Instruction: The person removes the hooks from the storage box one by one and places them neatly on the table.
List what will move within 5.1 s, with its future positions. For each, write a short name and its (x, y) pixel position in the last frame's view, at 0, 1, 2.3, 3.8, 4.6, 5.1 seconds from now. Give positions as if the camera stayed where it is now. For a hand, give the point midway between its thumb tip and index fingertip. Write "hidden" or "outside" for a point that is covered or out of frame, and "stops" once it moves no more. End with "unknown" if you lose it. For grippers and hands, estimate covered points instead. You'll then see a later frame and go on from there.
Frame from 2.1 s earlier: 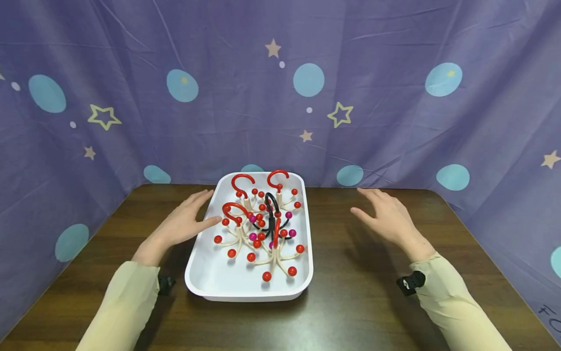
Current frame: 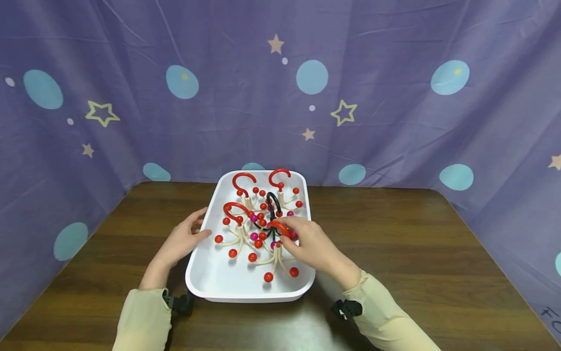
cream multi-prong hanger with red hook: (277, 251) (277, 248) (289, 231) (323, 207) (339, 199) (344, 199)
right hand: (271, 230) (269, 223) (281, 201) (322, 177) (337, 173) (341, 173)

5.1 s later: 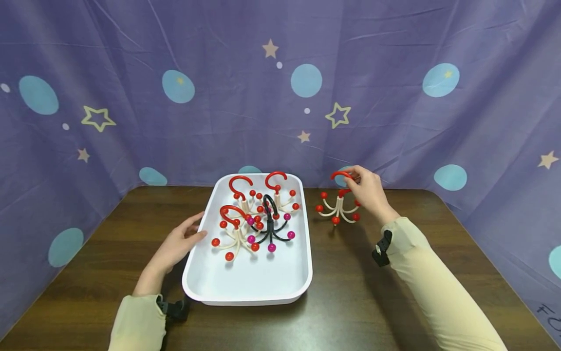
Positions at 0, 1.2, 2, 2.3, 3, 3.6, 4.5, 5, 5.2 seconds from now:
right hand: (336, 175) (340, 176) (341, 179) (336, 172) (309, 173) (284, 181) (257, 198) stops

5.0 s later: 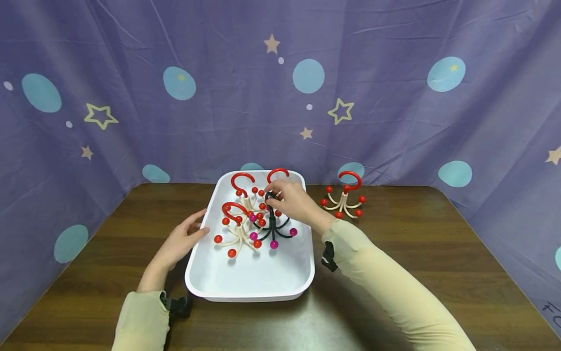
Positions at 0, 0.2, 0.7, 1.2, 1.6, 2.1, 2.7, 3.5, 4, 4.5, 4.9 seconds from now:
black multi-prong hanger with magenta tips: (273, 219) (273, 219) (273, 220) (273, 218) (274, 215) (276, 210) (285, 207) (313, 205) (333, 208) (346, 213) (351, 217)
right hand: (259, 197) (259, 197) (258, 198) (257, 195) (258, 192) (262, 185) (274, 179) (306, 176) (327, 179) (342, 185) (347, 190)

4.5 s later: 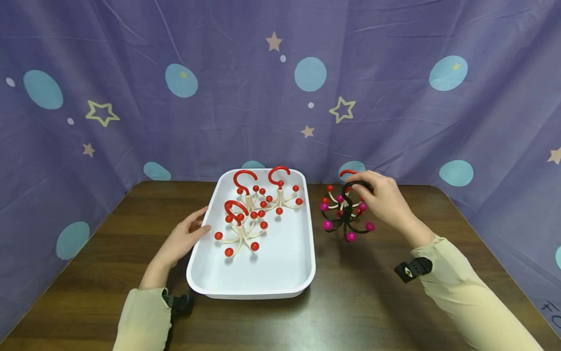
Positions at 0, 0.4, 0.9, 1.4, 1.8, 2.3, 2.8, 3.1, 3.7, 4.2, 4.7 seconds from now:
black multi-prong hanger with magenta tips: (347, 212) (352, 216) (352, 220) stops
right hand: (343, 184) (348, 189) (348, 195) (349, 196) (348, 197) (346, 197) (345, 195) (339, 191) (312, 188) (289, 188) (263, 194)

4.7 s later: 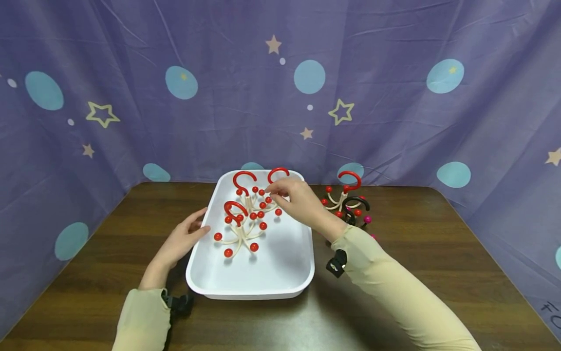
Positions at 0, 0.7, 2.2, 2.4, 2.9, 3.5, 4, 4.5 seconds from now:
cream multi-prong hanger with red hook: (240, 229) (240, 229) (240, 230) (240, 230) (244, 230) (247, 225) (258, 219) (274, 216)
right hand: (263, 194) (241, 199) (229, 205) (229, 205) (230, 206) (234, 198) (247, 190) (263, 185)

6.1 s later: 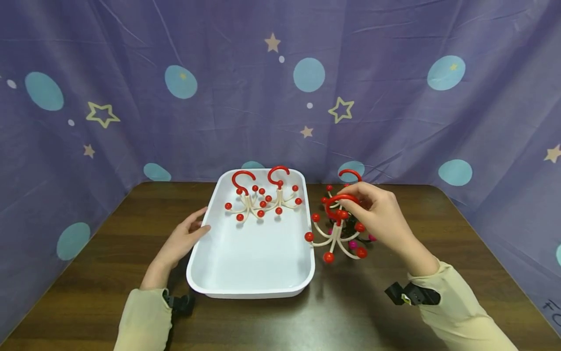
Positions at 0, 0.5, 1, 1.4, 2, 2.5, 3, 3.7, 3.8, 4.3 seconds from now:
cream multi-prong hanger with red hook: (337, 229) (349, 236) (356, 245) (356, 251) (354, 255) stops
right hand: (332, 199) (344, 206) (351, 217) (350, 225) (350, 231) (350, 232) (338, 213) (309, 186) (305, 182) (287, 165)

